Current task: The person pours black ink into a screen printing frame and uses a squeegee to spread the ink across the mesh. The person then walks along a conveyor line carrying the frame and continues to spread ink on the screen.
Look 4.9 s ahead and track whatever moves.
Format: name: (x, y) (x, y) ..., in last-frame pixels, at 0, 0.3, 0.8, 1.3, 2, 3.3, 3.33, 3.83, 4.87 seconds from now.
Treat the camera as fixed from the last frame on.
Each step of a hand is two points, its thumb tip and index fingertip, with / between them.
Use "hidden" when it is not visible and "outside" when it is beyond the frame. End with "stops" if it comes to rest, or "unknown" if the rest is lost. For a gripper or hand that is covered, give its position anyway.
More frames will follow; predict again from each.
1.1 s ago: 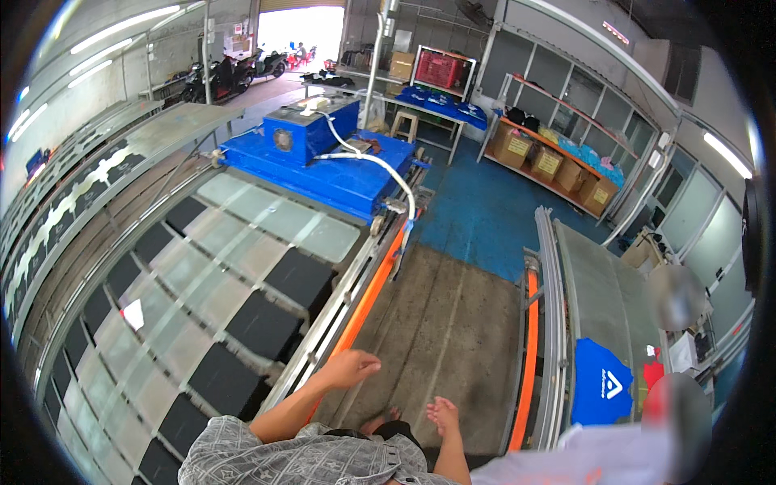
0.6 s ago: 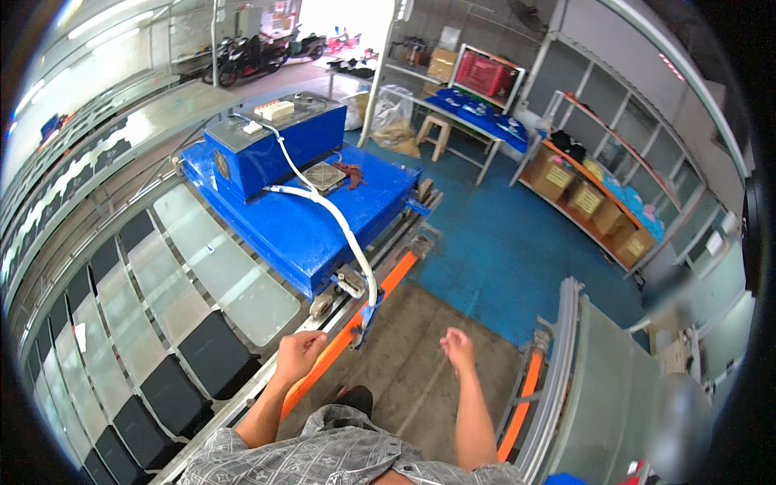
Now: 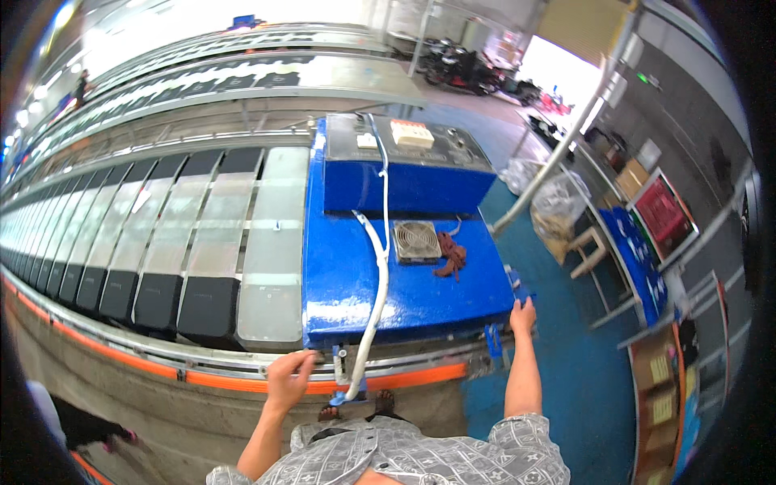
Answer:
left hand: (312, 360)/(313, 357) (283, 387)/(279, 386) (316, 398)/(313, 398) (367, 462)/(362, 461) (378, 466)/(375, 471) outside outside outside outside
right hand: (517, 301)/(525, 300) (489, 285)/(494, 290) (489, 289)/(498, 292) (491, 292)/(504, 291) (418, 128)/(410, 123) (422, 124)/(424, 123) (424, 127)/(428, 128) (424, 114)/(438, 122) (422, 125)/(431, 123)

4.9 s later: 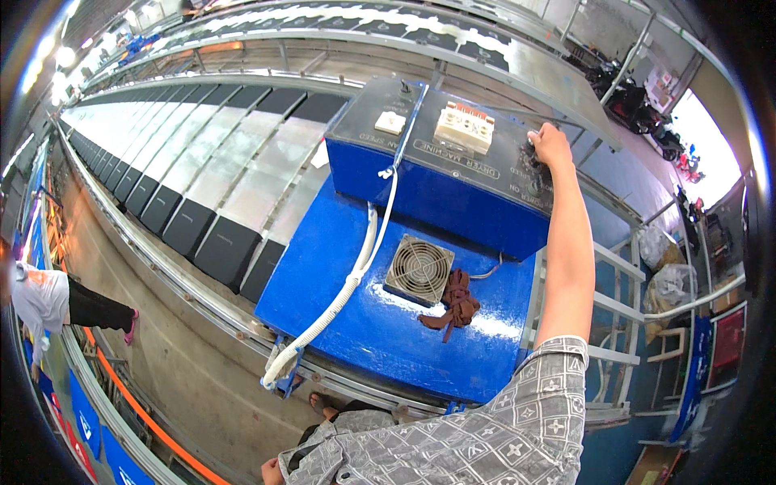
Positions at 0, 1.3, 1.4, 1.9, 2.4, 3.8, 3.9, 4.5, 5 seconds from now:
left hand: (279, 455)/(282, 460) (540, 413)/(533, 410) (558, 417)/(552, 414) (605, 402)/(599, 400) (609, 401)/(601, 403) outside outside (271, 380)/(255, 369) (282, 374)/(261, 370)
right hand: (524, 134)/(539, 136) outside (574, 480)/(574, 477) (694, 379)/(695, 370) (734, 313)/(737, 299) (567, 446)/(556, 436) (550, 430)/(541, 419) (469, 368)/(475, 346) (474, 378)/(479, 365)

